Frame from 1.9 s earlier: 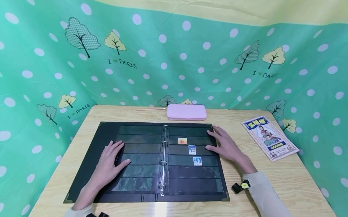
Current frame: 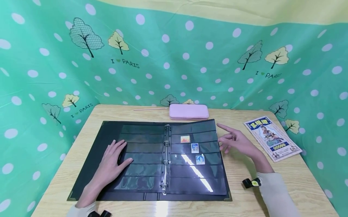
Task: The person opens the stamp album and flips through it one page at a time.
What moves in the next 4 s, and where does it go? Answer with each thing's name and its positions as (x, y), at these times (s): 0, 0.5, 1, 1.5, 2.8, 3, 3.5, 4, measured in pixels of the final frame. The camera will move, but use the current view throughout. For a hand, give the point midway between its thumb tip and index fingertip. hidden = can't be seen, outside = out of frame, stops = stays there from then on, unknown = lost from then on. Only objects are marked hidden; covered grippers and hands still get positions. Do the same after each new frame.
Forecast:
black album page with three stamps: (196, 157) (196, 155) (191, 154) (182, 156) (178, 157) (173, 156) (158, 151) (149, 151)
left hand: (126, 151) (126, 151) (136, 150) (160, 153) (162, 143) (156, 140) (138, 135) (129, 136)
right hand: (218, 132) (216, 135) (211, 134) (203, 138) (200, 142) (200, 138) (206, 134) (206, 136)

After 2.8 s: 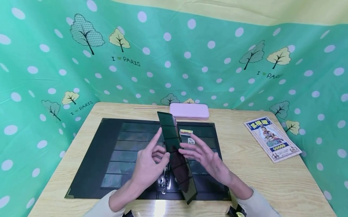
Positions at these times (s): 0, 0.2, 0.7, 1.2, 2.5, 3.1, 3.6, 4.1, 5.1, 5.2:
black album page with three stamps: (178, 157) (173, 155) (158, 150) (149, 149) (137, 150) (135, 152) (134, 153) (137, 154) (140, 156) (140, 156)
left hand: (162, 142) (157, 139) (139, 134) (129, 135) (117, 123) (112, 129) (109, 133) (109, 142) (117, 149) (117, 149)
right hand: (200, 141) (200, 138) (207, 133) (206, 135) (204, 150) (204, 149) unknown

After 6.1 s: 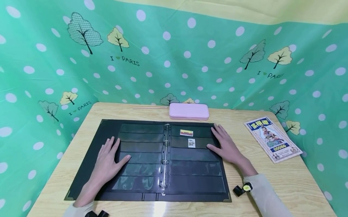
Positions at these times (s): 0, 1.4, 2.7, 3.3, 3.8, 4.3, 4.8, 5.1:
black album page with yellow and white stamps: (195, 158) (194, 159) (196, 157) (196, 156) (195, 154) (194, 152) (189, 151) (183, 150)
right hand: (208, 137) (205, 140) (215, 129) (214, 132) (214, 131) (216, 131) (209, 138) (201, 145)

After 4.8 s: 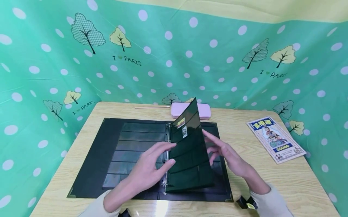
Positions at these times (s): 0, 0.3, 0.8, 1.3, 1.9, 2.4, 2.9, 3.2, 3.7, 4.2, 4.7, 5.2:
black album page with yellow and white stamps: (190, 151) (184, 149) (178, 148) (173, 148) (153, 148) (147, 148) (146, 148) (146, 148) (144, 147) (135, 149) (134, 153) (139, 155)
left hand: (174, 153) (179, 143) (182, 133) (168, 141) (142, 137) (132, 138) (132, 135) (132, 134) (127, 131) (114, 136) (111, 142) (114, 154)
right hand: (211, 138) (202, 145) (193, 152) (193, 149) (197, 143) (204, 140) (203, 146) stops

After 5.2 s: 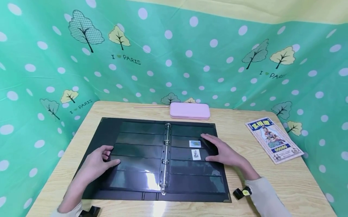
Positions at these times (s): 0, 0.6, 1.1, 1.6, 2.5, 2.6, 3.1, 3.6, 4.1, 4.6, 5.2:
left hand: (112, 154) (116, 151) (116, 150) (116, 150) (117, 150) (117, 150) (116, 150) (115, 150) (119, 146) (141, 149) (164, 148)
right hand: (202, 147) (202, 146) (206, 141) (206, 142) (206, 142) (207, 141) (215, 133) (217, 136) (215, 137) (214, 138) (210, 138)

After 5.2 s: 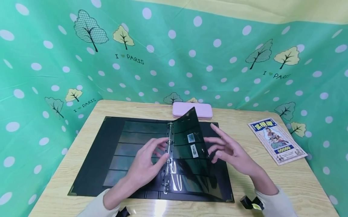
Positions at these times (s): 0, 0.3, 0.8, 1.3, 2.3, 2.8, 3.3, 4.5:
black album page with blue and white stamps: (193, 154) (189, 153) (183, 155) (181, 154) (166, 150) (152, 148) (150, 147) (141, 146)
left hand: (166, 147) (171, 146) (174, 143) (174, 144) (150, 137) (134, 133) (134, 130) (122, 127)
right hand: (213, 138) (213, 134) (206, 139) (206, 141) (208, 133) (213, 130) (206, 144) (204, 150)

